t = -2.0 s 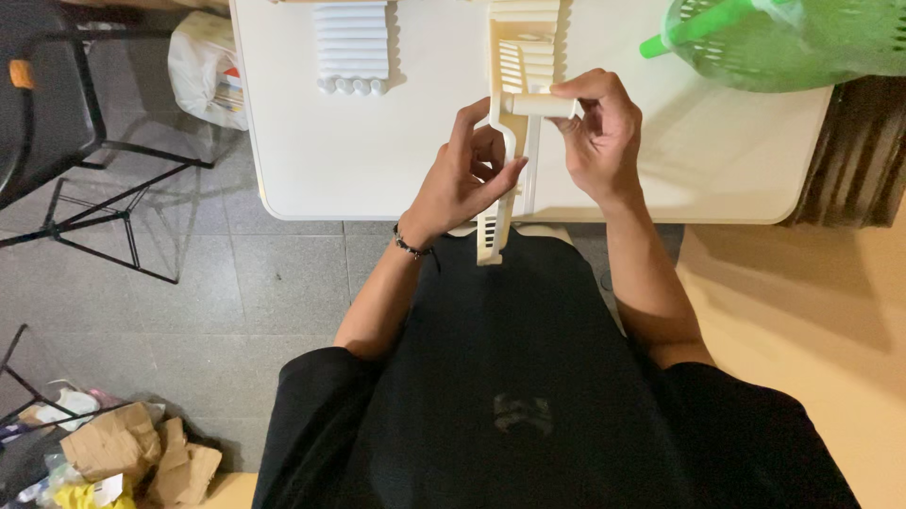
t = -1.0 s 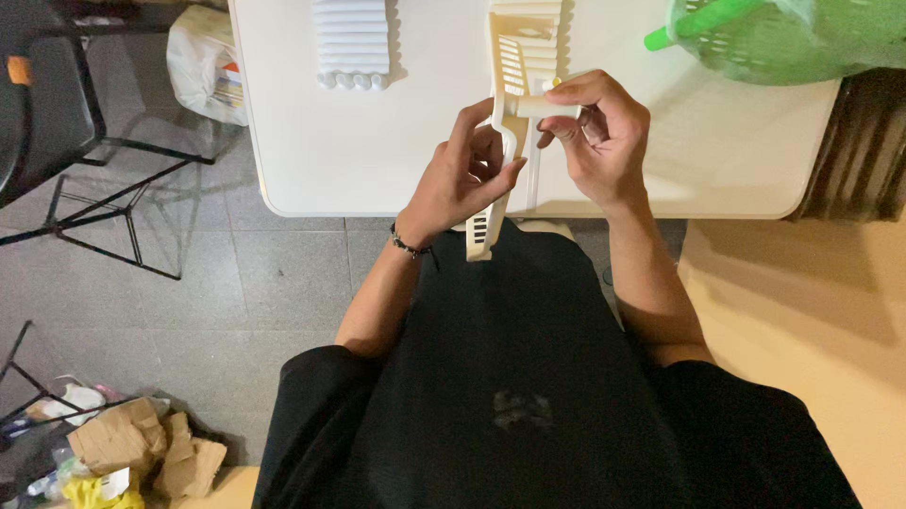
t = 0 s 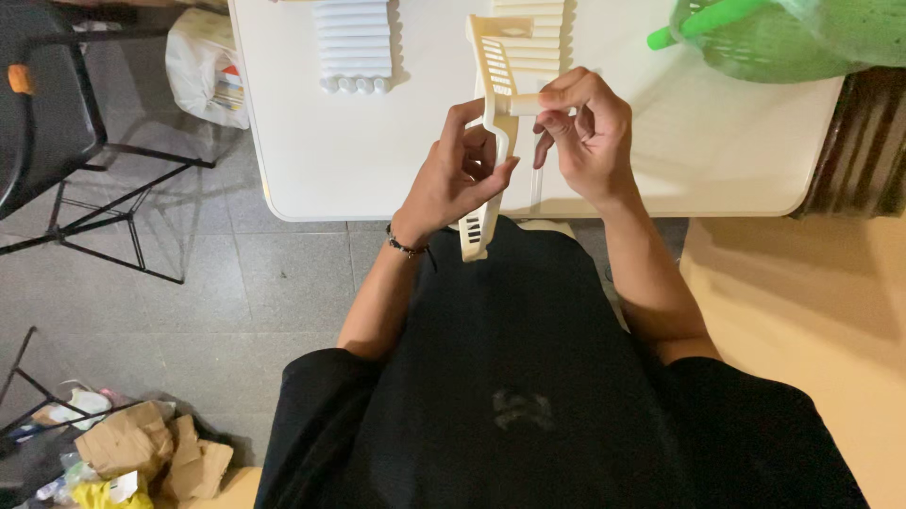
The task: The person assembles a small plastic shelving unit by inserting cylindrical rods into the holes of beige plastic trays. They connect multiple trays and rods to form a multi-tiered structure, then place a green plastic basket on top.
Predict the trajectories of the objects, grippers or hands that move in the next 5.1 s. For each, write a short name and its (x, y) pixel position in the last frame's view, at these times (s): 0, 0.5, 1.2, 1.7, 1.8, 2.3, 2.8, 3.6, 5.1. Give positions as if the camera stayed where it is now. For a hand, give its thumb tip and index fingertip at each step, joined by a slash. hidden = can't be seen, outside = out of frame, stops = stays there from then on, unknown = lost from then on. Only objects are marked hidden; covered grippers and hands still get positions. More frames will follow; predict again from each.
cream perforated plastic tray: (490, 139) (497, 137) (495, 143) (498, 143) (498, 143) (450, 132) (449, 142) (461, 145) (498, 115)
short cream plastic rod: (539, 105) (546, 104) (543, 107) (550, 111) (551, 111) (600, 82) (537, 107) (522, 91) (517, 81)
left hand: (512, 161)/(489, 103) (518, 162)/(498, 102) (515, 162)/(495, 110) (515, 165)/(495, 114) (515, 166)/(493, 116) (468, 142)/(429, 91) (468, 148)/(431, 98) (478, 156)/(447, 111) (533, 193)/(529, 165)
right hand: (536, 109)/(541, 104) (545, 112)/(550, 96) (552, 107)/(553, 96) (553, 116)/(553, 105) (552, 114)/(559, 114) (610, 82)/(585, 82) (534, 112)/(536, 113) (506, 99)/(517, 81) (517, 161)/(510, 129)

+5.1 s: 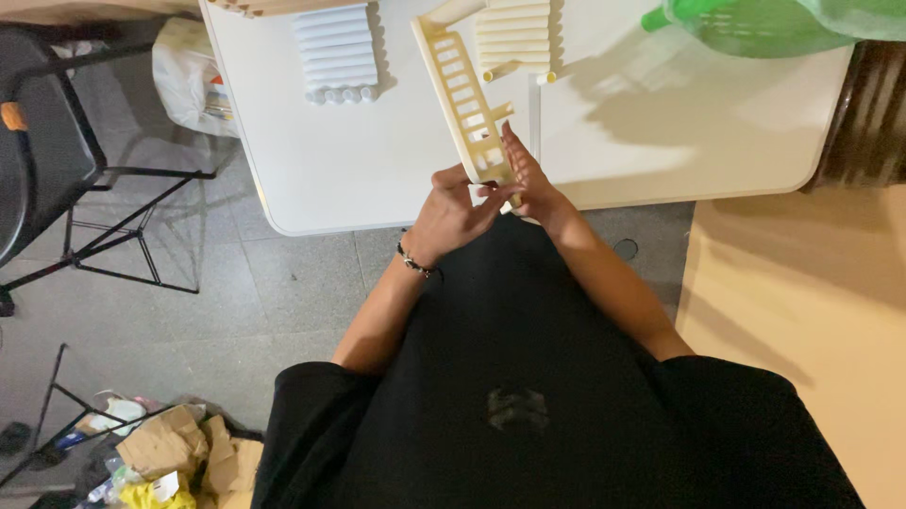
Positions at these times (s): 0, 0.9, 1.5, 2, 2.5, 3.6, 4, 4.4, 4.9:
cream perforated plastic tray: (471, 113) (487, 170) (482, 181) (478, 184) (478, 186) (470, 187) (427, 188) stops
short cream plastic rod: (456, 10) (516, 127) (497, 172) (496, 171) (497, 169) (492, 166) (539, 114) (511, 113) (510, 103)
left hand: (511, 193)/(500, 167) (501, 175)/(471, 118) (509, 190)/(478, 139) (506, 192)/(475, 140) (501, 197)/(469, 138) (494, 195)/(466, 143) (442, 176)/(407, 135) (444, 180)/(411, 138) (444, 179)/(415, 136)
right hand: (496, 158)/(491, 124) (549, 110)/(539, 112) (512, 158)/(524, 131) (516, 160)/(531, 134) (527, 153)/(528, 137) (512, 150)/(525, 146) (568, 111)/(553, 95) (512, 121)/(515, 113) (498, 113)/(511, 96)

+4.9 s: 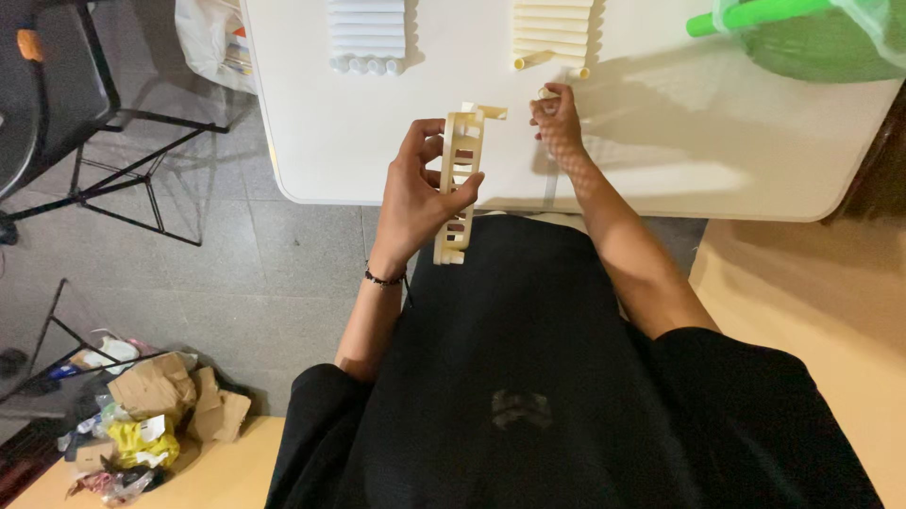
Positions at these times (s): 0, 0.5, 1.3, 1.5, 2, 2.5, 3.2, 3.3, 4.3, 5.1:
cream perforated plastic tray: (460, 184) (465, 177) (466, 177) (468, 178) (510, 146) (542, 163) (512, 150) (516, 152) (509, 167) (502, 167)
short cream plastic rod: (548, 93) (550, 81) (546, 66) (538, 72) stops
short cream plastic rod: hidden hidden hidden hidden (571, 46) (628, 61) (558, 141) (564, 146) (561, 146) (555, 143)
left hand: (479, 176)/(453, 126) (486, 172)/(461, 127) (488, 174)/(461, 126) (489, 174)/(462, 124) (506, 209)/(489, 162) (536, 237)/(509, 141) (526, 187)/(498, 126) (528, 187)/(506, 134) (522, 194)/(510, 180) (515, 188)/(501, 178)
right hand: (530, 100)/(545, 83) (513, 111)/(534, 96) (515, 102)/(527, 85) (516, 106)/(525, 95) (533, 124)/(513, 109) (608, 17)/(578, 36) (569, 145)/(560, 130) (558, 144)/(560, 134) (561, 160)/(581, 147) (551, 155)/(568, 145)

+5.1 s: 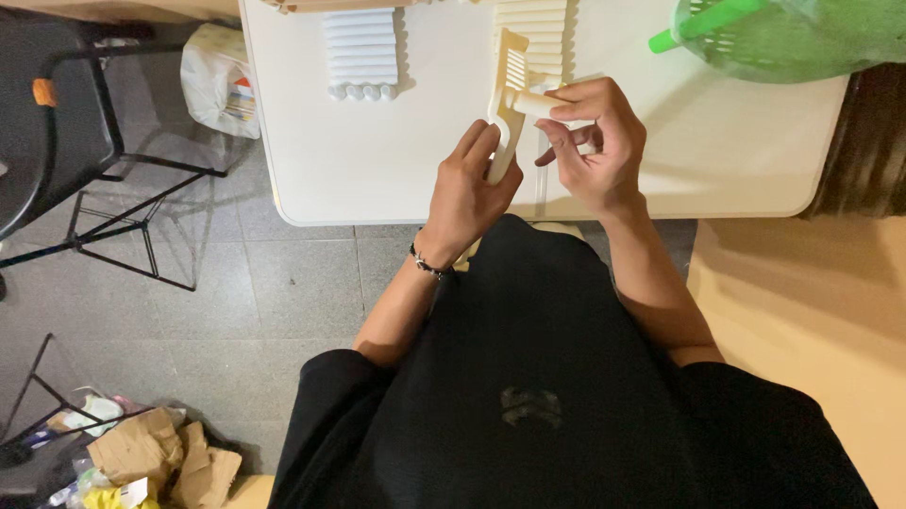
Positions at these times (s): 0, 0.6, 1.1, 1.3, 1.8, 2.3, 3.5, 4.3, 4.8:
cream perforated plastic tray: (497, 141) (488, 142) (494, 140) (488, 143) (442, 135) (444, 145) (450, 151) (456, 151) (473, 138)
short cream plastic rod: (544, 106) (536, 102) (550, 105) (557, 102) (572, 83) (538, 107) (539, 81) stops
left hand: (511, 161)/(498, 151) (502, 159)/(492, 146) (506, 157)/(497, 144) (501, 153)/(488, 146) (461, 139)/(440, 145) (460, 149)/(442, 149) (463, 153)/(451, 149) (471, 154)/(457, 150) (509, 162)/(536, 139)
right hand: (542, 118)/(555, 107) (538, 113)/(543, 86) (541, 117)/(550, 100) (549, 115)/(556, 112) (561, 102)/(562, 90) (524, 122)/(537, 113) (511, 141)/(532, 112) (528, 140)/(566, 107) (567, 101)/(538, 95)

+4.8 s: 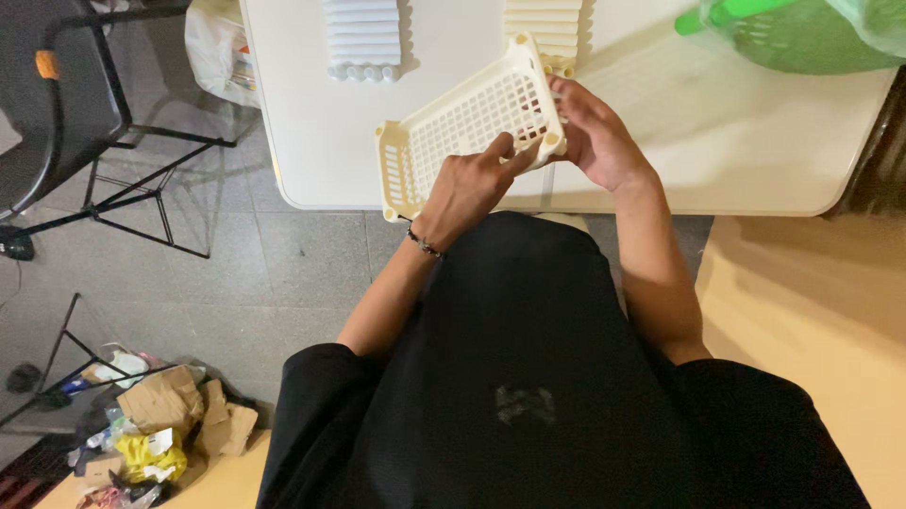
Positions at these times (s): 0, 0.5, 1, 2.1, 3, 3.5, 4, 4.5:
cream perforated plastic tray: (470, 136) (467, 110) (512, 77) outside outside outside outside outside
left hand: (506, 164)/(535, 141) (414, 113)/(384, 88) (416, 106)/(419, 87) outside (459, 2)/outside (462, 1)/outside (461, 44)/(455, 47) (453, 34)/(449, 33)
right hand: (571, 99)/(542, 89) (621, 110)/(624, 48) (619, 100)/(623, 60) outside (596, 1)/outside (593, 3)/outside outside outside

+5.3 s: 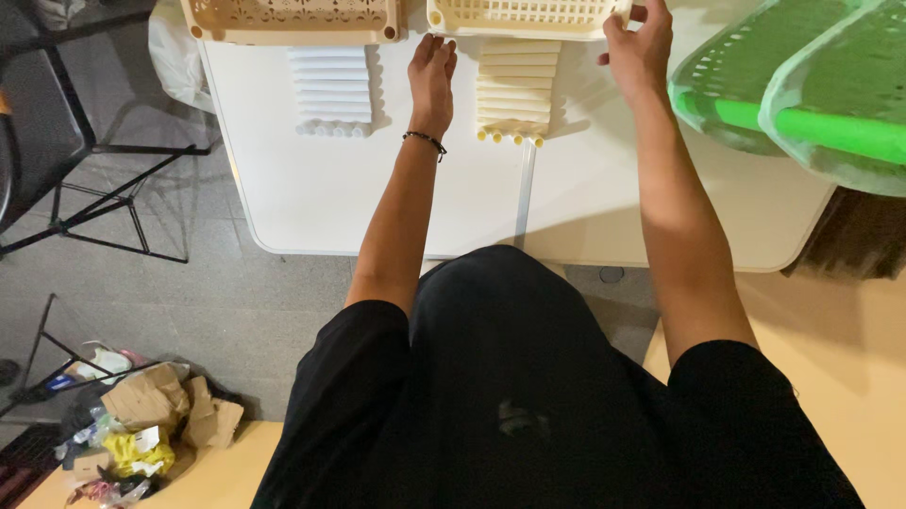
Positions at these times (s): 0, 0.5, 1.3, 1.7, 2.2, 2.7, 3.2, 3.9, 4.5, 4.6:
cream perforated plastic tray: (528, 7) (527, 8) (520, 7) outside stops
left hand: (443, 47)/(432, 32) (446, 49)/(433, 31) (447, 45)/(431, 32) (441, 84)/(427, 57) (453, 231)/(418, 185) (512, 352)/(494, 314) (563, 401)/(572, 370) (736, 412)/(789, 397) (828, 394)/(885, 373) (831, 390)/(885, 369)
right hand: (612, 14)/outside (612, 9)/outside outside (611, 42)/(641, 9) (564, 215)/(641, 164) (551, 319)/(633, 286) (629, 367)/(742, 361) (848, 393)/outside (898, 371)/outside outside

